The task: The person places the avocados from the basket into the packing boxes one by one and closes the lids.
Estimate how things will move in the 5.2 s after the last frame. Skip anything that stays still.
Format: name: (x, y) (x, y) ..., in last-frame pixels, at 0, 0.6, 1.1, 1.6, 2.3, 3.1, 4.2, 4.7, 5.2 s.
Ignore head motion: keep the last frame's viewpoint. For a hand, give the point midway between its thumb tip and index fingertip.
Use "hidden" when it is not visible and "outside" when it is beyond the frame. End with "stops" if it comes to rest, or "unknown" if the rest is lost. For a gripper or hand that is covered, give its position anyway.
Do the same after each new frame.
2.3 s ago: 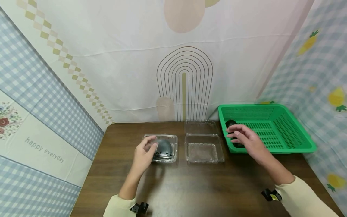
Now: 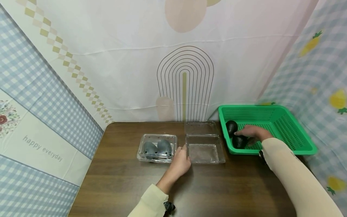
dark avocado: (240, 140) (239, 141) (240, 141) (244, 139) (243, 131) (217, 137) (196, 150) stops
right hand: (241, 131) (238, 134) (242, 134) (245, 132) (246, 123) (216, 130) (198, 145) (200, 144) (207, 135)

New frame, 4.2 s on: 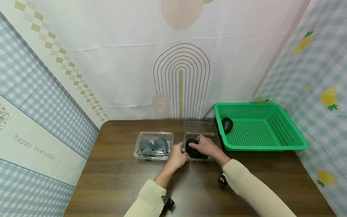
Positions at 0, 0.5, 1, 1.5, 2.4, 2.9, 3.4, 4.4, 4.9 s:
dark avocado: (227, 125) (227, 125) (227, 125) (227, 125) (227, 125) (227, 125) (227, 126) (227, 121) (226, 115)
right hand: (195, 143) (197, 141) (204, 132) (220, 118) (233, 112) (233, 113) (226, 118) (228, 116) (228, 108)

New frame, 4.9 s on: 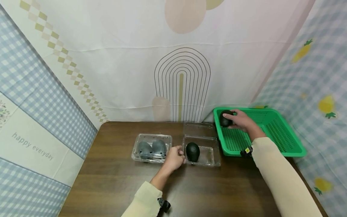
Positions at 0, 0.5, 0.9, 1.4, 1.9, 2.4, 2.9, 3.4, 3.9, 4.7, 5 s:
dark avocado: (226, 119) (221, 122) (213, 133) (205, 144) (204, 150) stops
right hand: (227, 113) (222, 116) (212, 127) (204, 138) (203, 145) (203, 147) (207, 147) (217, 159) (217, 153) (209, 148) (217, 159)

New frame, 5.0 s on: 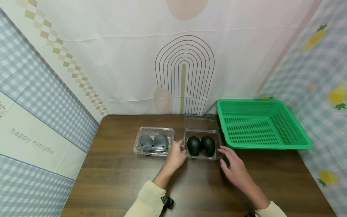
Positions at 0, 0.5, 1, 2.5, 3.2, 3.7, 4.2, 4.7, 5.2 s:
left hand: (186, 145) (186, 145) (186, 143) (185, 121) (183, 116) (182, 116) (181, 117) (183, 120) (181, 131)

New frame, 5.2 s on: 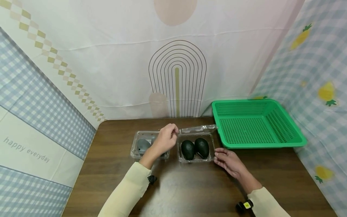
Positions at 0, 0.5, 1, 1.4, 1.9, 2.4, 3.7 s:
left hand: (177, 133) (181, 141) (183, 147) (183, 148) (179, 148) (179, 150) unknown

